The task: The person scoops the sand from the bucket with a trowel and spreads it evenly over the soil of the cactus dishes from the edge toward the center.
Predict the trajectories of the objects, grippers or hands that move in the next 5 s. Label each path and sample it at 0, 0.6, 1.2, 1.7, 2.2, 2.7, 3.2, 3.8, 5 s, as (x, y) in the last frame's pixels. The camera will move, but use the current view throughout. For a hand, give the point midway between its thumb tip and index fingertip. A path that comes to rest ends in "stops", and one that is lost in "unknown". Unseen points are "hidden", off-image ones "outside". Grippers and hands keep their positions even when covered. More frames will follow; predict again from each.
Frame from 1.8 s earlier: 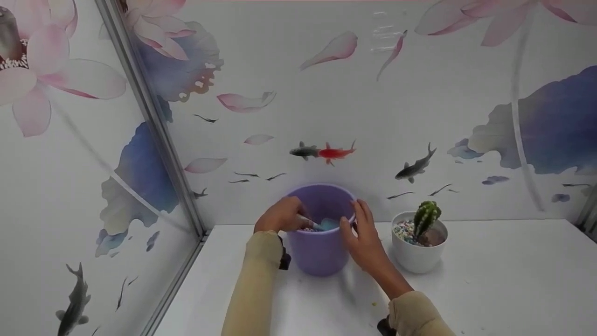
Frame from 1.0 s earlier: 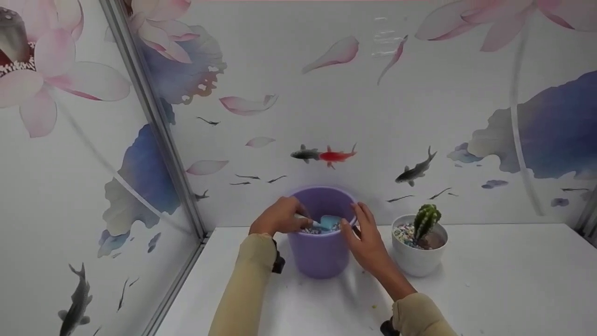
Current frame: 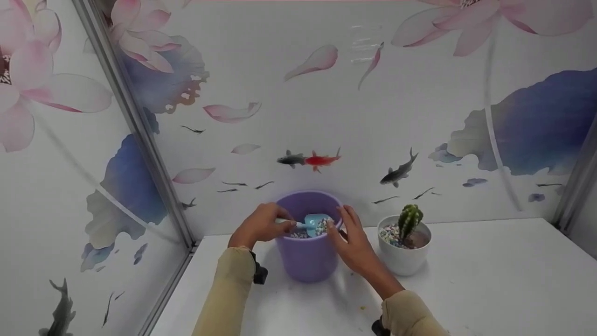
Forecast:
light blue trowel: (311, 225) (304, 222) (304, 219) (314, 220) (339, 224) (350, 224) (361, 230) (367, 232) (370, 233)
left hand: (298, 226) (293, 223) (291, 222) (301, 224) (325, 227) (338, 227) (350, 231) (360, 234) (365, 234)
right hand: (336, 216) (337, 216) (341, 219) (359, 240) (400, 251) (426, 236) (422, 239) (417, 238) (416, 241)

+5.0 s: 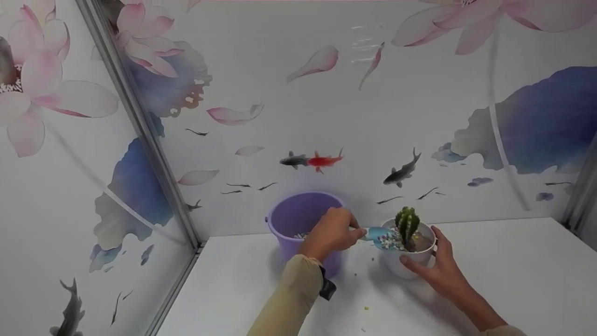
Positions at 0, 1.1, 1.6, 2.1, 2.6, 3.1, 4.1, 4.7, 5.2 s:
light blue trowel: (372, 233) (374, 236) (374, 237) (372, 237) (371, 238) (370, 240) (378, 243) stops

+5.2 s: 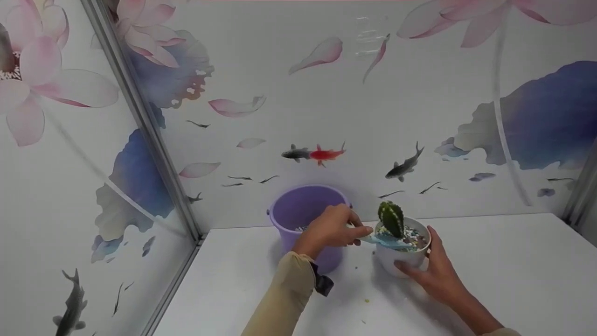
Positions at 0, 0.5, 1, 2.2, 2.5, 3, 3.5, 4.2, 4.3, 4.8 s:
light blue trowel: (380, 239) (372, 237) (363, 228) (332, 208) (325, 208) (312, 209) (310, 208) stops
left hand: (371, 235) (361, 234) (357, 225) (323, 211) (314, 212) (302, 214) stops
right hand: (415, 242) (415, 242) (416, 242) (416, 255) (414, 266) (401, 273) (379, 260) (346, 225) (346, 221) (344, 210)

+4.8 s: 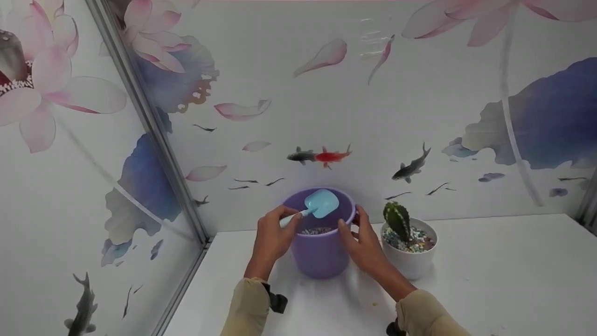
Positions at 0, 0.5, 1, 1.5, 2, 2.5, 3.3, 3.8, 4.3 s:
light blue trowel: (314, 207) (314, 209) (308, 210) (295, 217) (307, 230) (308, 231) hidden hidden hidden

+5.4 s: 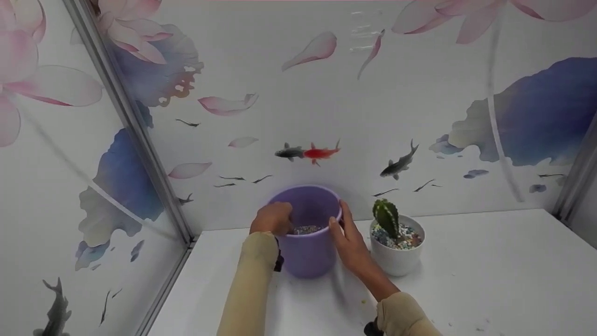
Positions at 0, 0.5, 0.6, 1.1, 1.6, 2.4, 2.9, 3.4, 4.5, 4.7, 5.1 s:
light blue trowel: hidden (308, 228) (308, 228) (309, 226) (308, 225) (307, 222) (306, 220) stops
left hand: (296, 230) (303, 229) (304, 229) (304, 227) (303, 225) (301, 222) (300, 221) (294, 218) stops
right hand: (340, 209) (340, 209) (340, 209) (340, 209) (339, 209) (339, 210) (338, 209) (339, 209) (339, 210) (339, 210) (344, 222)

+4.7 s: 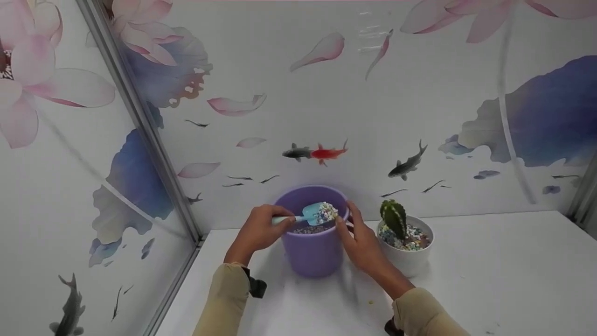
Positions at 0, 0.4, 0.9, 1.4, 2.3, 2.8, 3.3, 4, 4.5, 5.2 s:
light blue trowel: (309, 216) (311, 216) (315, 216) (325, 218) (338, 222) (346, 231) (351, 236) (354, 236) (356, 234) (361, 232)
left hand: (300, 221) (301, 221) (304, 221) (312, 223) (324, 227) (334, 234) (340, 239) (347, 239) (349, 238) (358, 234)
right hand: (346, 210) (351, 223) (367, 252) (405, 246) (422, 236) (421, 238) (421, 238) (421, 240) stops

